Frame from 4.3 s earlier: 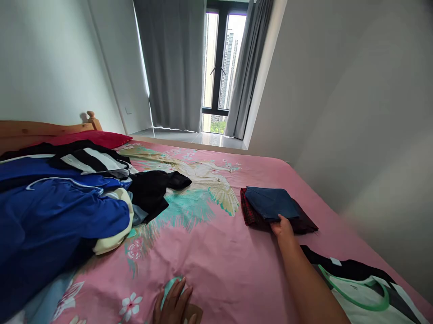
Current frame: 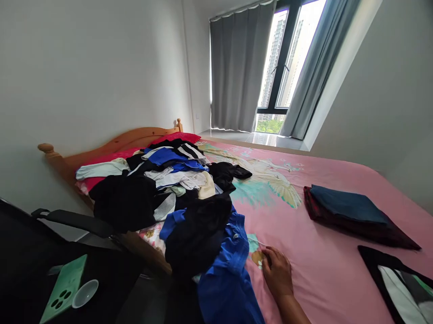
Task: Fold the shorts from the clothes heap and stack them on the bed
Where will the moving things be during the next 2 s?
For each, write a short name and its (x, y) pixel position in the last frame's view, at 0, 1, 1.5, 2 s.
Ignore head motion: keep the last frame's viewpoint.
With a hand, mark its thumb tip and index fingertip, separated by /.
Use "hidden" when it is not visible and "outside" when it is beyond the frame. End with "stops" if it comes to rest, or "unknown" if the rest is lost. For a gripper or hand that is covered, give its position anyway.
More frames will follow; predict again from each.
blue shorts with white stripes: (227, 265) (231, 287) (229, 268) (279, 296)
crumpled black garment: (196, 234) (196, 232) (201, 223) (197, 207)
left hand: (255, 322)/(256, 311) (225, 262)/(222, 238) (199, 238)/(202, 228) (195, 184)/(181, 175)
right hand: (265, 258)/(263, 251) (264, 259)/(263, 253) (239, 250)/(243, 256) (367, 248)/(352, 236)

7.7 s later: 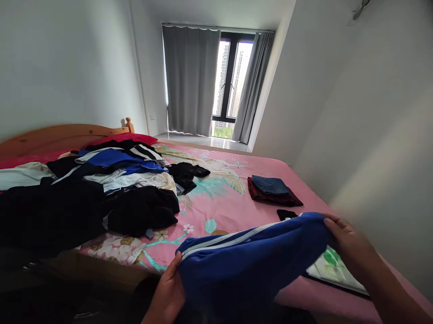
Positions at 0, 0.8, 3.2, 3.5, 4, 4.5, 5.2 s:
blue shorts with white stripes: (247, 261) (248, 272) (295, 281) (263, 242) (258, 233) (249, 253) (254, 260)
left hand: (184, 254)/(192, 250) (242, 294)/(248, 287) (263, 304)/(258, 317) (215, 194)/(216, 196) (197, 198)/(202, 204) (194, 174)/(189, 185) (199, 186)/(187, 190)
right hand: (318, 221)/(317, 217) (255, 277)/(245, 262) (337, 257)/(334, 244) (344, 206)/(335, 195) (333, 209)/(320, 206) (326, 193)/(317, 198) (323, 199)/(332, 206)

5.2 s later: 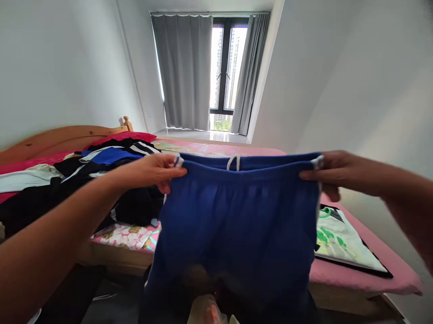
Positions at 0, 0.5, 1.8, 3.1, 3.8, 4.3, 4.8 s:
blue shorts with white stripes: (237, 229) (233, 161) (222, 217) (223, 217) (223, 219) (208, 215) (206, 215)
left hand: (188, 172)/(179, 177) (197, 154)/(192, 150) (196, 259)/(202, 246) (242, 275)/(240, 249) (235, 267)/(227, 240) unknown
right hand: (298, 176)/(308, 182) (276, 165)/(269, 159) (263, 255)/(266, 244) (256, 242)/(258, 243) (254, 237)/(257, 237) (207, 255)/(199, 243) (205, 258)/(196, 244)

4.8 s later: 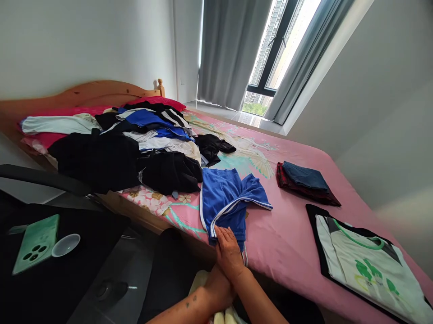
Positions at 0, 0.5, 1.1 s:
left hand: (236, 282)/(241, 273) (211, 239)/(210, 238) (216, 234)/(215, 237)

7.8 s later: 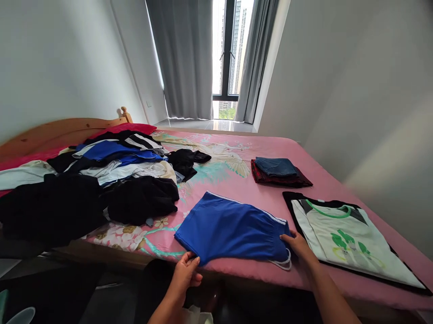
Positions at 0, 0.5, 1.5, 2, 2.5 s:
blue shorts with white stripes: (231, 230) (230, 226) (217, 223) (201, 234) (203, 231)
left hand: (202, 255)/(196, 252) (249, 259)/(252, 248) (242, 225)/(241, 210) (228, 241)/(230, 217) (226, 241)/(234, 228)
right hand: (278, 234)/(282, 229) (285, 235)/(282, 234) (256, 223)/(257, 209) (240, 233)/(233, 233) (237, 246)/(230, 216)

